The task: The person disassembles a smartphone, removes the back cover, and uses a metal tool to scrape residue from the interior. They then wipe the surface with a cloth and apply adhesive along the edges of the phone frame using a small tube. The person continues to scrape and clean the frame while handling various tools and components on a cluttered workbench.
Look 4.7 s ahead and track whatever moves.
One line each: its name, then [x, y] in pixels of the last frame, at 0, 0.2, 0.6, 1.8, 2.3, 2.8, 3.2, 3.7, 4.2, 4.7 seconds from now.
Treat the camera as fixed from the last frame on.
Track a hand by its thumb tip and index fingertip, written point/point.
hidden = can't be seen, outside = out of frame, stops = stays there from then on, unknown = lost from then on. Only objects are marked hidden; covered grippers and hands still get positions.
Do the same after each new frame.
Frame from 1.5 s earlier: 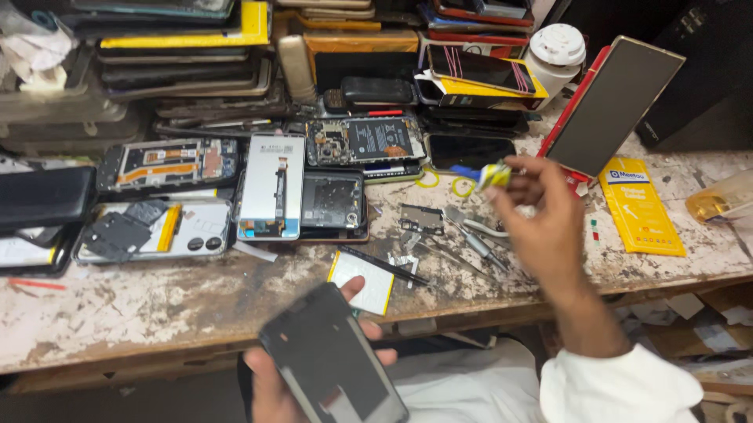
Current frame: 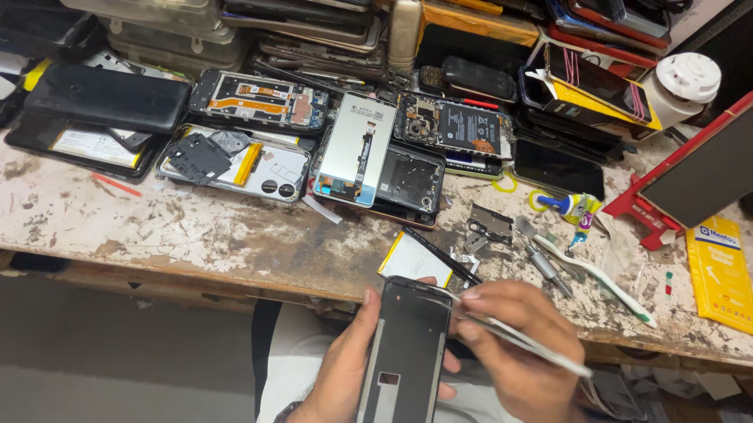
black smartphone frame: [407, 355] [407, 357] [409, 360] [409, 362] [411, 365] [412, 367] [409, 363] [409, 366] [413, 370] [415, 370]
silver metal tweezers: [508, 333] [492, 340] [486, 335] [493, 335] [502, 335] [515, 333] [502, 341] [497, 343] [511, 330] [536, 321]
left hand: [362, 289]/[431, 285] [364, 292]/[432, 285] [369, 296]/[431, 287] [373, 299]/[431, 290] [380, 306]/[432, 294] [377, 305]/[436, 299] [371, 299]/[437, 296] [373, 301]/[438, 298] [377, 306]/[440, 307] [375, 303]/[443, 304]
right hand: [465, 326]/[475, 303] [449, 321]/[459, 301] [444, 321]/[452, 299] [451, 320]/[456, 301] [457, 322]/[460, 307] [471, 319]/[472, 305] [457, 322]/[464, 303] [453, 323]/[457, 307] [463, 318]/[465, 307] [482, 308]/[485, 299]

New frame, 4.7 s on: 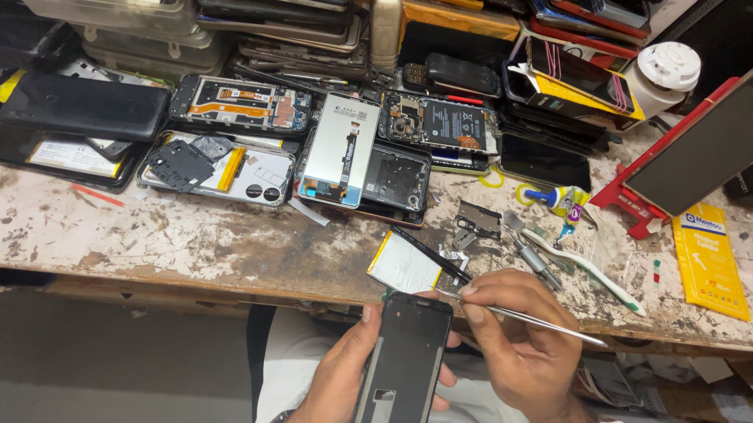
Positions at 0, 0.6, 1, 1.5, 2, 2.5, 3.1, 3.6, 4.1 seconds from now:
black smartphone frame: [405, 369] [401, 368] [402, 372] [403, 373] [402, 374] [402, 380] stops
silver metal tweezers: [522, 316] [490, 343] [494, 336] [502, 341] [495, 346] [496, 356] [511, 330] [507, 363] [502, 362]
left hand: [363, 303]/[432, 302] [358, 303]/[430, 305] [362, 307]/[431, 310] [361, 307]/[432, 307] [361, 307]/[433, 317] stops
right hand: [469, 305]/[472, 295] [444, 325]/[452, 310] [449, 323]/[454, 310] [453, 326]/[460, 311] [445, 328]/[455, 311] [444, 333]/[455, 320] [460, 326]/[467, 317] [455, 344]/[466, 330] [450, 340]/[461, 328]

